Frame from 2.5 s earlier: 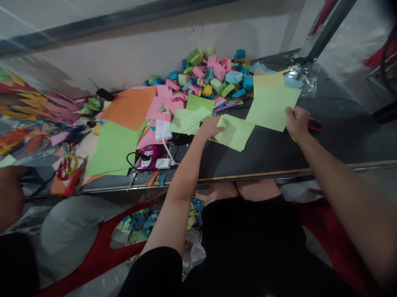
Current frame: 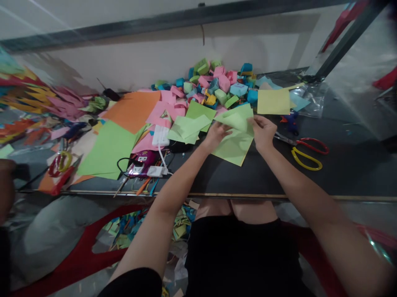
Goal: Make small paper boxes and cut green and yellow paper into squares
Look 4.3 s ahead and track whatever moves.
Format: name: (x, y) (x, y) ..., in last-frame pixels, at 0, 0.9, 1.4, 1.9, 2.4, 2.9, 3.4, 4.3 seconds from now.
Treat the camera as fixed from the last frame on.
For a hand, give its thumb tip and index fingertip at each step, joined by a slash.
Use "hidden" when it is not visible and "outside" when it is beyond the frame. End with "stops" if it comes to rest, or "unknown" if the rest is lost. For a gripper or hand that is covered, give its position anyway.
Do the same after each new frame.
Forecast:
light green paper sheet: (236, 123) (228, 126) (228, 125) (228, 125) (228, 125) (229, 126) (233, 123) (230, 130)
left hand: (228, 120)/(228, 119) (231, 124)/(223, 119) (231, 124)/(223, 118) (230, 124)/(223, 121) (231, 125)/(223, 121) (232, 126)/(223, 122) (228, 121)/(224, 124) (221, 115)/(215, 123)
right hand: (246, 117)/(248, 118) (238, 122)/(238, 127) (238, 121)/(237, 127) (238, 121)/(239, 129) (238, 122)/(239, 130) (239, 122)/(241, 130) (244, 117)/(245, 129) (240, 122)/(245, 134)

